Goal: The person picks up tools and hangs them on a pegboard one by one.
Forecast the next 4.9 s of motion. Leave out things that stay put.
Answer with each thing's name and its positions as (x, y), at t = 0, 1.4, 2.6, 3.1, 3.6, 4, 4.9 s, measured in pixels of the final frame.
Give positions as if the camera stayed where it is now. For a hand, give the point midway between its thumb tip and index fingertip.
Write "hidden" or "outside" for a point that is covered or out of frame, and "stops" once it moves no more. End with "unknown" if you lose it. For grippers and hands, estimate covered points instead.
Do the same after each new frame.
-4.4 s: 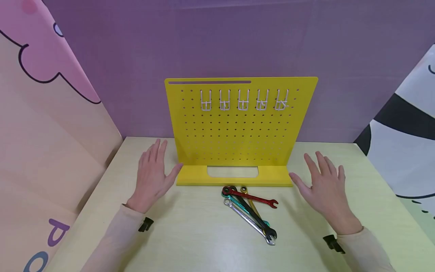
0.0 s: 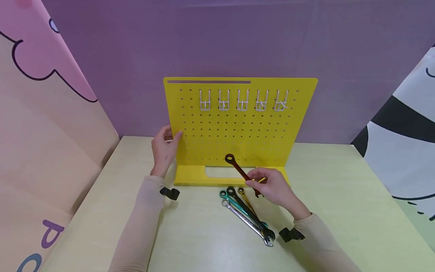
red combination wrench: (244, 175) (230, 151) (225, 139) (223, 136) (221, 131) (220, 128) (218, 128)
right hand: (254, 181) (244, 154) (240, 145) (237, 143) (235, 139) (234, 135) (231, 134)

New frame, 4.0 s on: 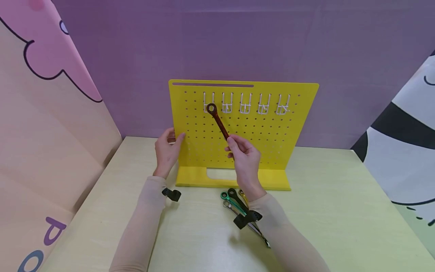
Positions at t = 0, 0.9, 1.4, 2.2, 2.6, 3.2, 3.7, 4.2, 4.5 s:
red combination wrench: (223, 130) (221, 130) (220, 129) (214, 130) (211, 131) (209, 129) stops
right hand: (236, 137) (234, 136) (233, 134) (223, 136) (219, 137) (215, 142) (215, 145) stops

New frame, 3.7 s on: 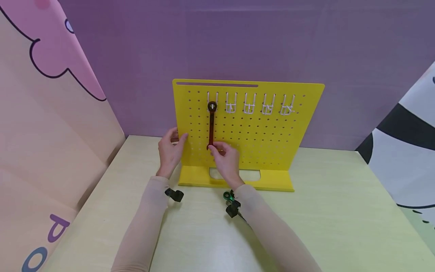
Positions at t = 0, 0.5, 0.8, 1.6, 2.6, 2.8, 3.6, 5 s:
black combination wrench: (246, 206) (246, 206) (246, 206) (246, 206) (246, 206) (246, 206) (257, 217) (259, 216)
right hand: (218, 145) (218, 146) (219, 147) (220, 147) (228, 162) (231, 169) (249, 187) (260, 212)

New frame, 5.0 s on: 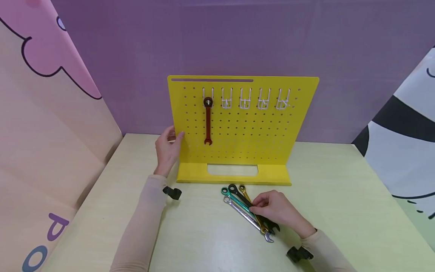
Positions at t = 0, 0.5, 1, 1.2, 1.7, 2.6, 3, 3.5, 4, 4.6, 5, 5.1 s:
black combination wrench: (254, 209) (254, 208) (254, 208) (254, 209) (253, 204) (254, 187) (251, 179) (244, 168) (238, 158) (233, 140) (229, 139) (229, 137)
right hand: (258, 207) (258, 207) (259, 207) (258, 206) (258, 201) (259, 186) (257, 178) (251, 169) (246, 159) (240, 143) (236, 139) (237, 140)

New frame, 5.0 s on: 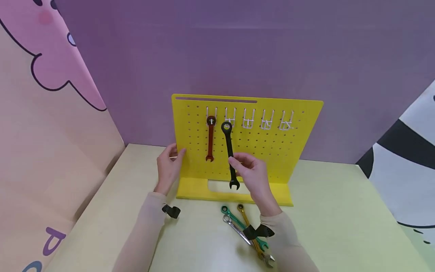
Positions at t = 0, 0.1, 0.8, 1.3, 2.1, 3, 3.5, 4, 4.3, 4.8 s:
black combination wrench: (230, 156) (231, 154) (231, 152) (227, 147) (228, 141) stops
right hand: (238, 156) (238, 156) (238, 154) (233, 150) (234, 146) (233, 157) (233, 161) (234, 164) (235, 168) (240, 181)

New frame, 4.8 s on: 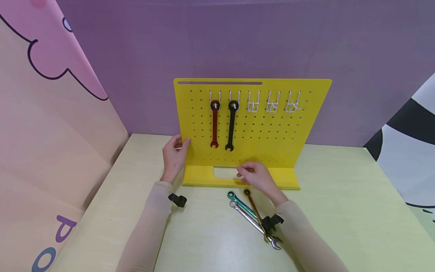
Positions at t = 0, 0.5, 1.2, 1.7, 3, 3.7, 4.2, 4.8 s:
gold combination wrench: (257, 215) (257, 215) (257, 215) (257, 215) (259, 213) (257, 207) (258, 199) (257, 193)
right hand: (245, 168) (251, 177) (259, 197) (260, 207) (262, 210) (260, 205) (262, 195) (264, 190)

